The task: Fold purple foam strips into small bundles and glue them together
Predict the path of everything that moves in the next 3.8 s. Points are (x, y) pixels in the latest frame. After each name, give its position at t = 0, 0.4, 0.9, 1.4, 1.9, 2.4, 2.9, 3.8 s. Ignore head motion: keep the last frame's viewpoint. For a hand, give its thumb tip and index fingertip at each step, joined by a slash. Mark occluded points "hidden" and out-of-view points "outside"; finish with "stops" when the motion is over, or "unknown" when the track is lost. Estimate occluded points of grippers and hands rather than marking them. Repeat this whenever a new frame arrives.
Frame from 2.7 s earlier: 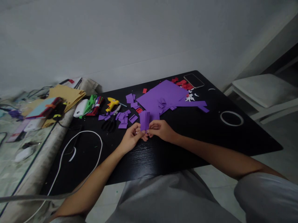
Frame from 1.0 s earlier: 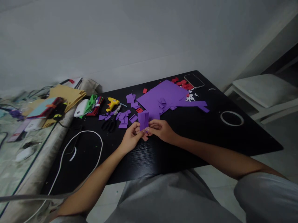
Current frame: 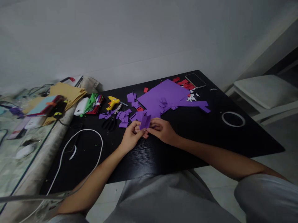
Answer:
bundle of folded purple foam strips: (145, 121) (148, 126) (148, 126) (143, 120) (145, 120) (147, 122) (148, 125) (147, 126)

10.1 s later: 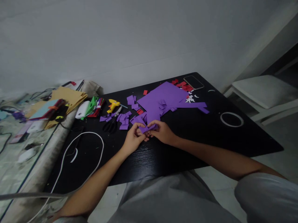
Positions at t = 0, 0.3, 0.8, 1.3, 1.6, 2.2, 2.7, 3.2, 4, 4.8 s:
bundle of folded purple foam strips: (147, 128) (147, 127) (148, 128) (149, 127) (146, 122) (145, 121) (146, 122) (144, 122) (146, 121) (147, 121)
right hand: (148, 132)/(148, 127) (149, 131)/(149, 126) (148, 132)/(149, 125) (151, 129)/(151, 123) (147, 131)/(148, 129) (150, 128)/(148, 123) (149, 130)/(148, 121) (149, 131)/(146, 127) (149, 131)/(146, 130) (148, 132)/(145, 132)

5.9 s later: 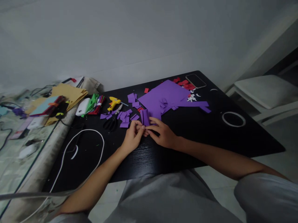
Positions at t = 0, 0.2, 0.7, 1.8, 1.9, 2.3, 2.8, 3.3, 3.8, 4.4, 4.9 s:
bundle of folded purple foam strips: (145, 118) (145, 119) (144, 126) (154, 144) (154, 144) (153, 143) (153, 143) (153, 141) (153, 145) stops
left hand: (145, 127)/(142, 126) (143, 127)/(141, 125) (145, 129)/(142, 125) (148, 137)/(145, 132) (147, 136)/(144, 132) (146, 135)/(144, 131) (145, 134)/(144, 132) (145, 135)/(144, 135) (145, 135)/(146, 134) (145, 138)/(147, 137) (147, 137)/(145, 136)
right hand: (149, 131)/(145, 129) (150, 131)/(146, 123) (155, 121)/(157, 111) (151, 138)/(147, 137) (150, 138)/(147, 136) (150, 137)/(147, 134) (150, 136)/(147, 134) (150, 134)/(145, 131) (148, 135)/(149, 135) (151, 137)/(149, 134) (152, 139)/(147, 135)

